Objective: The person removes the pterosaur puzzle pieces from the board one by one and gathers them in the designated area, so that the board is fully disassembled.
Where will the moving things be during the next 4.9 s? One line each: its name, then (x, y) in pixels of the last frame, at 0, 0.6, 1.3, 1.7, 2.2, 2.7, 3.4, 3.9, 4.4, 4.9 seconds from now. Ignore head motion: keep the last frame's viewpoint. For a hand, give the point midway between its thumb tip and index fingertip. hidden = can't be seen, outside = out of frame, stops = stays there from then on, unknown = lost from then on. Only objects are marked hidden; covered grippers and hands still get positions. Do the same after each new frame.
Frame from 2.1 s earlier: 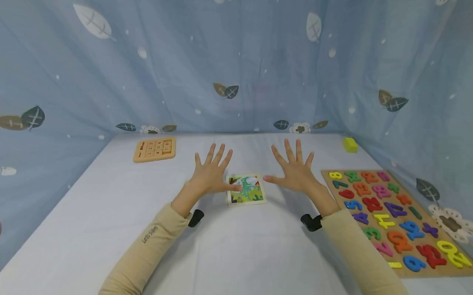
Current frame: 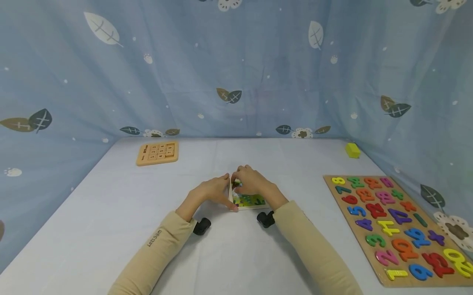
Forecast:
puzzle corner piece with dark green foliage: (236, 184) (236, 183) (236, 182) (237, 182) (241, 179) (259, 175) (274, 177) (274, 180) (274, 180) hidden
right hand: (231, 188) (232, 190) (230, 189) (231, 188) (234, 185) (253, 179) (270, 180) (269, 184) (269, 183) (259, 176)

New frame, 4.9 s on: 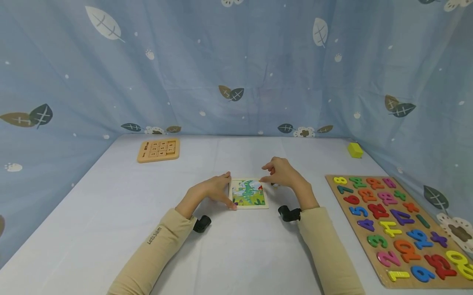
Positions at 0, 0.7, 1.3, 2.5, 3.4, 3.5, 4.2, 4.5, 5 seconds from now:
puzzle edge piece with teal pterosaur head: (248, 184) (247, 183) (247, 182) (247, 179) (264, 173) (268, 173) (283, 179) stops
right hand: (260, 175) (242, 185) (242, 187) (240, 183) (260, 176) (263, 176) (280, 181) (282, 183) (283, 184)

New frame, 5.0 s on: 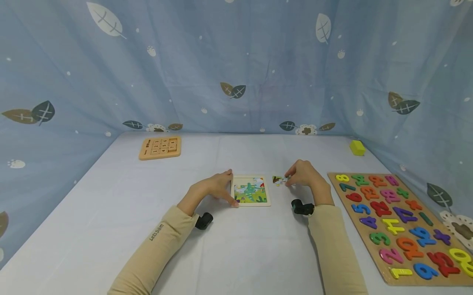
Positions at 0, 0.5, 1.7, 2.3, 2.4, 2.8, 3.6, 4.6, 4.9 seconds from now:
right hand: (285, 182) (285, 182) (274, 173) (257, 180) (256, 180) (255, 184) stops

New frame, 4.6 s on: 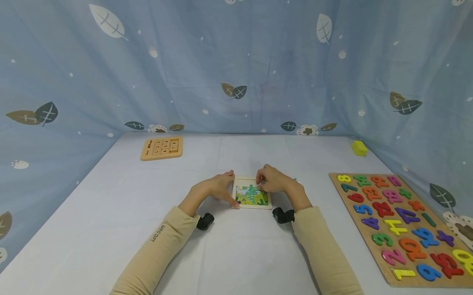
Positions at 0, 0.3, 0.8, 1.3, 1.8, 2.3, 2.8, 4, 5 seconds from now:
pale puzzle corner piece with red spot: (262, 182) (261, 180) (265, 174) (276, 171) (286, 171) (295, 171) (303, 172) (306, 181) (307, 184)
right hand: (257, 187) (256, 185) (258, 178) (269, 174) (279, 172) (289, 172) (297, 174) (303, 183) (295, 173)

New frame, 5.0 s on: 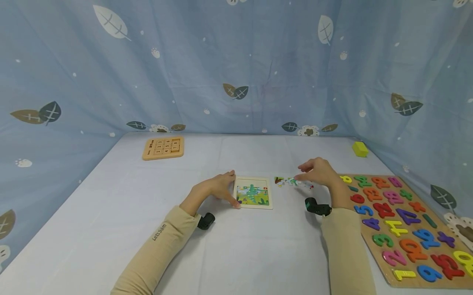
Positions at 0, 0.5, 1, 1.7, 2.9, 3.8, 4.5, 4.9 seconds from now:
pale blue-green puzzle edge piece: (242, 192) (242, 192) (242, 192) (243, 189) (244, 186) (260, 180) (275, 187) (278, 190)
right hand: (296, 174) (274, 172) (247, 184) (237, 193) (238, 190) (255, 185) (273, 193) (277, 195)

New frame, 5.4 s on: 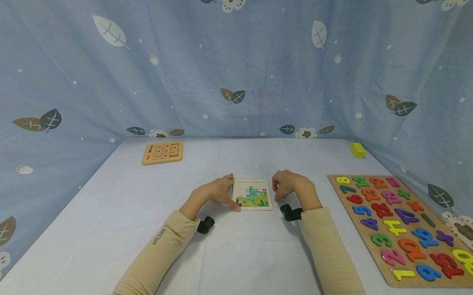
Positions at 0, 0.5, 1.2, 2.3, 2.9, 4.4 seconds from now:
right hand: (275, 198) (275, 196) (259, 190) (246, 197) stops

